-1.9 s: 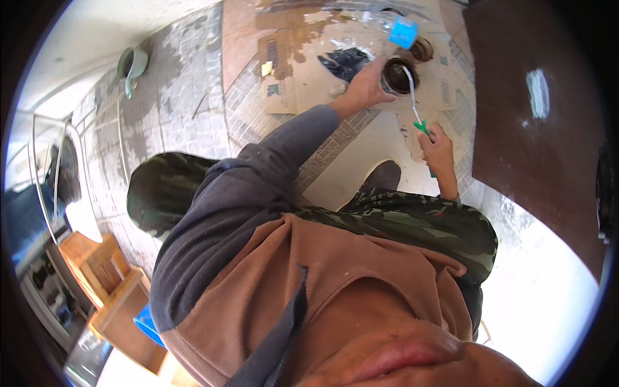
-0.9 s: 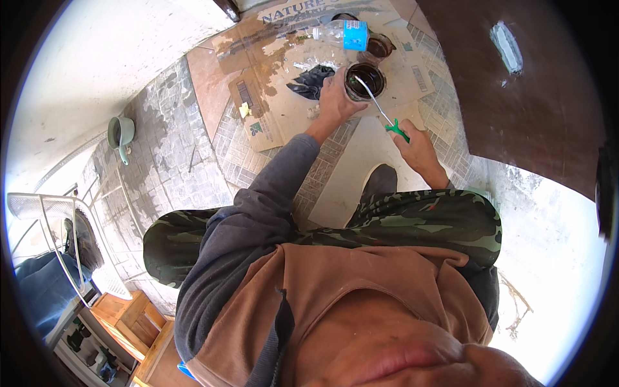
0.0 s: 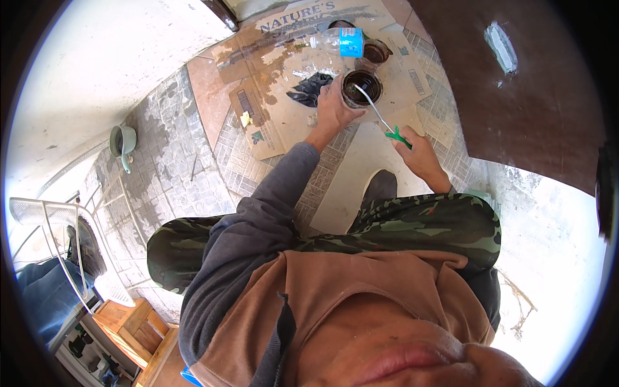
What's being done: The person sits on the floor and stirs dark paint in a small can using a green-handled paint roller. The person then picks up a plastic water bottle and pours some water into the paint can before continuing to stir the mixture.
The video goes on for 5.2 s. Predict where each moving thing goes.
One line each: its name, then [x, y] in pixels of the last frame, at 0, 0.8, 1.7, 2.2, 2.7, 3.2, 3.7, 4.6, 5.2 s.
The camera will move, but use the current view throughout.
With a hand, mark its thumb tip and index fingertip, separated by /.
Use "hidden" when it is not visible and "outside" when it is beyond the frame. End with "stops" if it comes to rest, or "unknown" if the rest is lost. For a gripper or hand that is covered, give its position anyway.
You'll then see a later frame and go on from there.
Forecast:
green-handled paint roller: [386, 125] [390, 119] [389, 120] [393, 124] [401, 116] [398, 115] [408, 114] [412, 110] [392, 118]
right hand: [395, 142]/[401, 138] [399, 136]/[404, 131] [398, 136]/[404, 133] [404, 144]/[407, 139] [412, 142]/[411, 139] [408, 142]/[405, 137] [414, 135]/[415, 136] [418, 136]/[421, 137] [401, 130]/[406, 126]

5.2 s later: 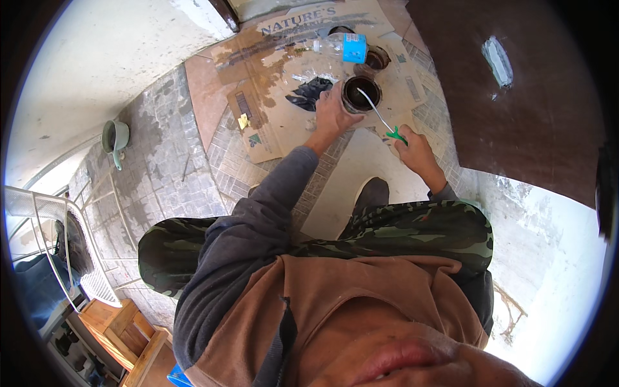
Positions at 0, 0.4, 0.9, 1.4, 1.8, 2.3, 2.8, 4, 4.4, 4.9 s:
green-handled paint roller: [387, 126] [384, 121] [386, 124] [398, 117] [386, 114] [384, 116] [387, 126] [379, 127] [395, 123] [402, 116]
right hand: [396, 138]/[400, 135] [392, 136]/[397, 133] [394, 142]/[395, 142] [405, 137]/[408, 135] [397, 128]/[398, 120] [396, 129]/[398, 126] [395, 145]/[398, 146] [388, 145]/[394, 143] [405, 145]/[407, 144] [413, 140]/[413, 141]

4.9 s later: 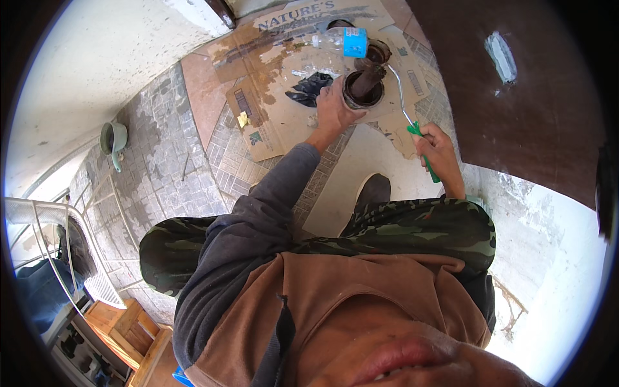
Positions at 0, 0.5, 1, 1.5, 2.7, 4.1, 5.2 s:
green-handled paint roller: [404, 112] [388, 116] [388, 122] [388, 120] [401, 117] [393, 118] [391, 126]
right hand: [416, 137]/[415, 138] [397, 132]/[402, 126] [399, 143]/[403, 143] [395, 137]/[397, 135] [413, 141]/[413, 141] [403, 141]/[404, 140] [400, 145]/[403, 142]

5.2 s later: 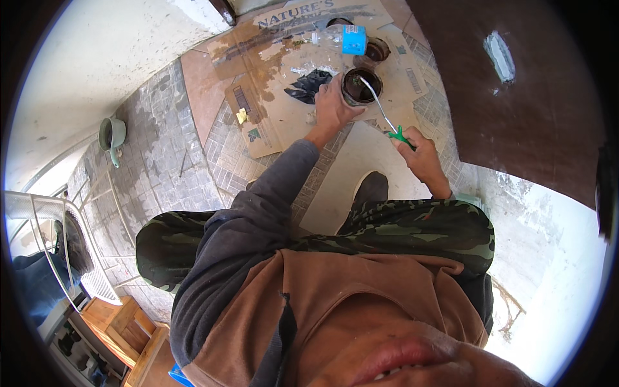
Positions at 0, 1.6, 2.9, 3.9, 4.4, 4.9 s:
green-handled paint roller: [389, 123] [396, 121] [409, 114] [392, 115] [387, 117] [400, 110]
right hand: [397, 143]/[401, 140] [407, 144]/[405, 137] [415, 135]/[416, 139] [400, 134]/[401, 139] [402, 138]/[403, 138] [413, 132]/[416, 125]

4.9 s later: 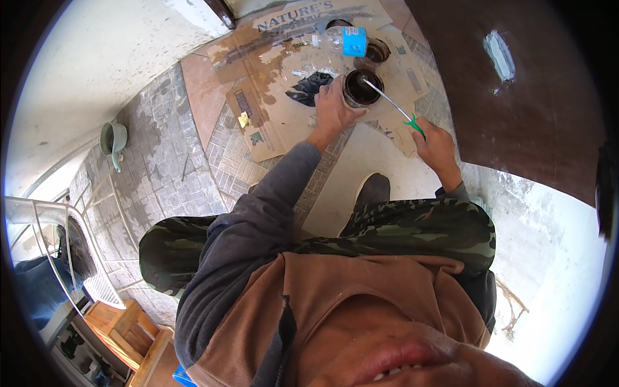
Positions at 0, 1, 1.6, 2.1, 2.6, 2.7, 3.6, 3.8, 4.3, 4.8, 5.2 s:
green-handled paint roller: [401, 111] [396, 114] [394, 119] [389, 118] [394, 114] [388, 120] [387, 122] [389, 126] [404, 111] [398, 116] [426, 106]
right hand: [415, 134]/[418, 126] [405, 136]/[407, 130] [402, 139]/[406, 134] [399, 138]/[404, 135] [405, 135]/[407, 134] [398, 136]/[401, 135] [397, 139]/[404, 136] [398, 144]/[404, 140] [411, 134]/[415, 129] [406, 136]/[409, 132] [433, 132]/[434, 130]

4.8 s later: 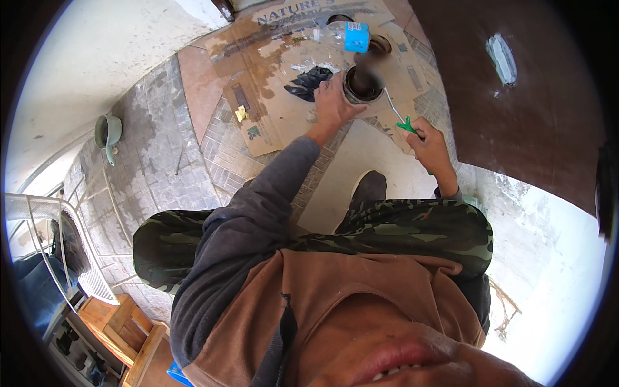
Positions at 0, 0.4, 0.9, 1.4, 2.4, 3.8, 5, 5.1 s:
green-handled paint roller: [398, 114] [426, 106] [427, 106] [426, 106] [393, 109] [397, 114] [402, 114] [404, 115]
right hand: [405, 134]/[408, 131] [433, 132]/[433, 130] [434, 132]/[434, 131] [431, 132]/[432, 131] [402, 129]/[404, 126] [404, 136]/[405, 137] stops

